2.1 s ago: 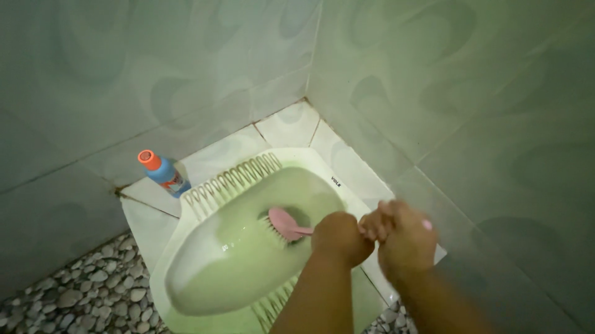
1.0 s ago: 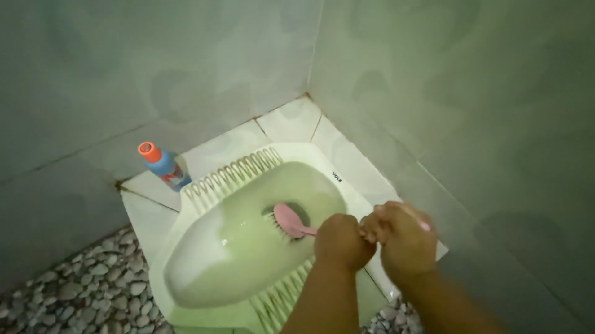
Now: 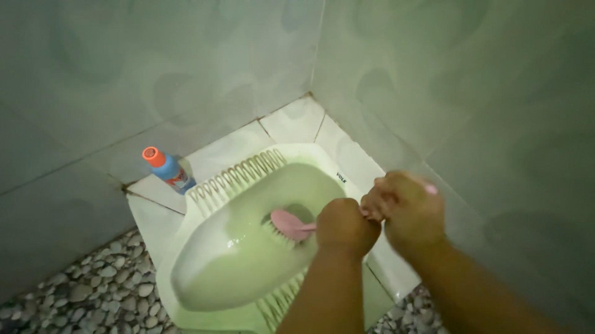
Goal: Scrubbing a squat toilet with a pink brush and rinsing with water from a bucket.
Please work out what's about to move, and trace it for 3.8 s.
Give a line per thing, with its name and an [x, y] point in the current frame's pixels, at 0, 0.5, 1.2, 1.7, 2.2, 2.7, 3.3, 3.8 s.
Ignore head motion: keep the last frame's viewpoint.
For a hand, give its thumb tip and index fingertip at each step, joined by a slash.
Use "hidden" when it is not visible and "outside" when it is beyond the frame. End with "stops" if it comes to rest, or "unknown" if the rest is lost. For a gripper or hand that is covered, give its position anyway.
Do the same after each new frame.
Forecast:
pink toilet brush: [310, 226] [305, 225] [289, 241] [281, 237] [283, 177] [313, 197] [312, 193] [318, 215]
left hand: [373, 212]/[358, 223] [363, 218]/[353, 227] [346, 207]/[344, 218] [326, 209]/[322, 207] [324, 211]/[321, 206] [328, 211]/[331, 207] [332, 212]/[327, 197] [340, 211]/[335, 200]
right hand: [378, 186]/[374, 197] [377, 199]/[371, 213] [338, 189]/[338, 196] [283, 191]/[292, 205] [258, 158]/[280, 192] [282, 191]/[309, 212] [281, 197]/[309, 217] [288, 167]/[310, 194]

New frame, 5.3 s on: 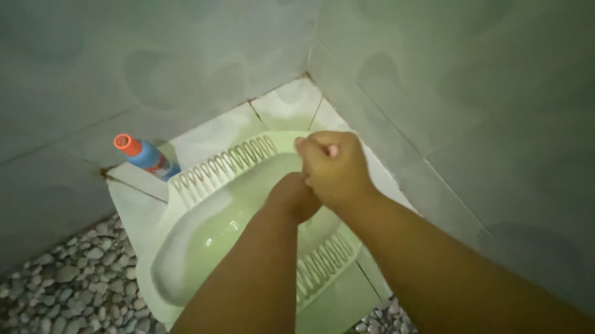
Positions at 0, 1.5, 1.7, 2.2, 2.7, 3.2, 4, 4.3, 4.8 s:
pink toilet brush: [332, 151] [340, 188] [365, 152] [327, 189] [333, 195] [343, 173] [313, 178] [319, 184] [324, 174]
left hand: [346, 187]/[337, 193] [338, 182]/[336, 182] [343, 185]/[340, 182] [352, 189]/[351, 175] [351, 195]/[346, 185] [350, 164]/[350, 169] [333, 176]/[337, 161] [339, 185]/[335, 172] [340, 183]/[337, 164]
right hand: [302, 141]/[314, 170] [347, 147]/[352, 174] [340, 137]/[344, 170] [309, 139]/[333, 162] [331, 143]/[338, 176] [332, 114]/[347, 140] [286, 172]/[310, 188] [310, 132]/[320, 162] [312, 125]/[336, 149]

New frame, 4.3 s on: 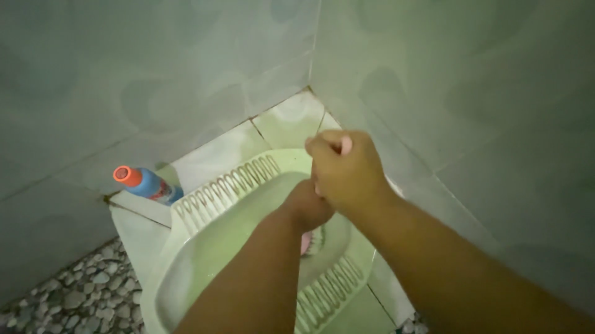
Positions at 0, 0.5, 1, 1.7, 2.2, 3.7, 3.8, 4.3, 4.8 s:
pink toilet brush: [321, 193] [326, 183] [338, 192] [330, 190] [332, 189] [350, 203] [352, 204] [330, 202] [334, 196]
left hand: [342, 192]/[337, 179] [343, 190]/[339, 171] [349, 204]/[342, 203] [355, 188]/[351, 175] [356, 193]/[348, 181] [353, 206]/[353, 212] [355, 204]/[353, 212] [344, 192]/[341, 200] [352, 207]/[335, 209]
right hand: [309, 143]/[321, 173] [310, 136]/[335, 161] [362, 136]/[362, 165] [335, 143]/[337, 178] [341, 139]/[344, 174] [365, 164]/[365, 195] [367, 159]/[372, 192] [342, 150]/[351, 182] [345, 124]/[353, 157]

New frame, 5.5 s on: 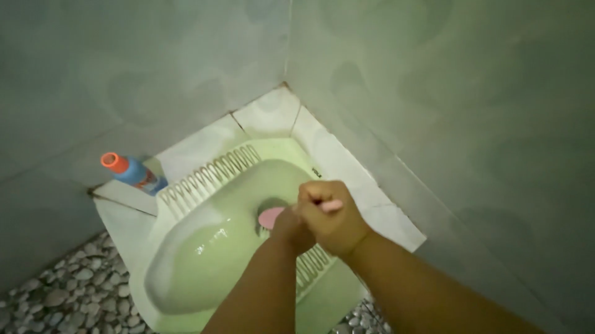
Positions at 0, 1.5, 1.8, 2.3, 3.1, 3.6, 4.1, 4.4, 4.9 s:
pink toilet brush: [297, 212] [295, 199] [309, 194] [313, 197] [314, 161] [276, 86] [298, 11] outside outside
left hand: [331, 204]/[324, 210] [319, 194]/[313, 191] [318, 210]/[312, 199] [324, 199]/[317, 202] [317, 188]/[314, 183] [291, 101]/[276, 104] [306, 37]/[296, 38] outside/[299, 0] outside
right hand: [305, 201]/[314, 214] [275, 173]/[291, 186] [284, 194]/[291, 206] [305, 165]/[311, 184] [284, 166]/[293, 178] [284, 10]/[290, 5] outside outside outside

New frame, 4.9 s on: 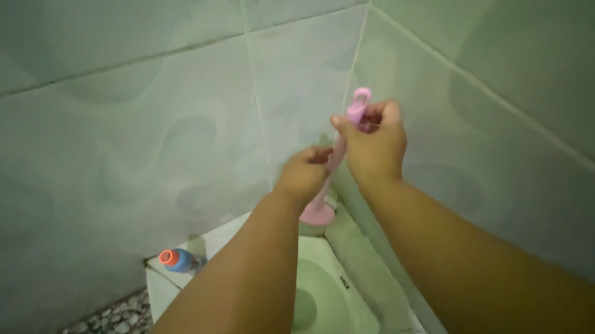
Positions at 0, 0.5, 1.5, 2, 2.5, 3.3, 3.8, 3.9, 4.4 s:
left hand: [327, 168]/[333, 151] [318, 162]/[327, 147] [198, 99]/[224, 97] outside/[58, 153] outside unknown
right hand: [338, 116]/[365, 113] [325, 114]/[343, 108] [356, 81]/[345, 93] [259, 169]/[284, 145] unknown

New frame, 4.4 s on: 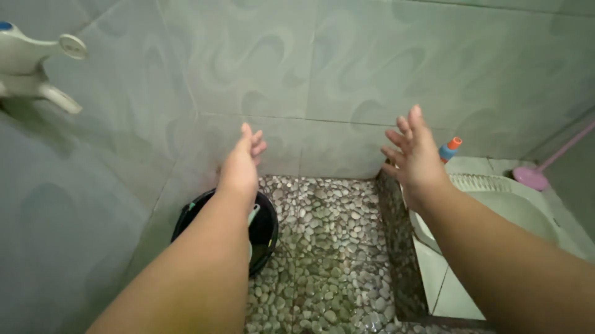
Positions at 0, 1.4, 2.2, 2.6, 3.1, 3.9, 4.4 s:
light blue water dipper: [251, 232] [251, 232] [243, 248] [240, 247] [241, 243] [238, 253] [264, 232]
left hand: [244, 130]/[261, 135] [215, 223]/[227, 233] [233, 238]/[233, 242] [233, 246]/[231, 247] [232, 260]/[224, 251] [217, 257]/[222, 248] [240, 225]/[237, 219]
right hand: [418, 113]/[400, 121] [270, 210]/[277, 218] [248, 241]/[263, 238] [259, 250]/[263, 250] [259, 248]/[261, 251] [262, 249]/[274, 241] [287, 235]/[301, 248]

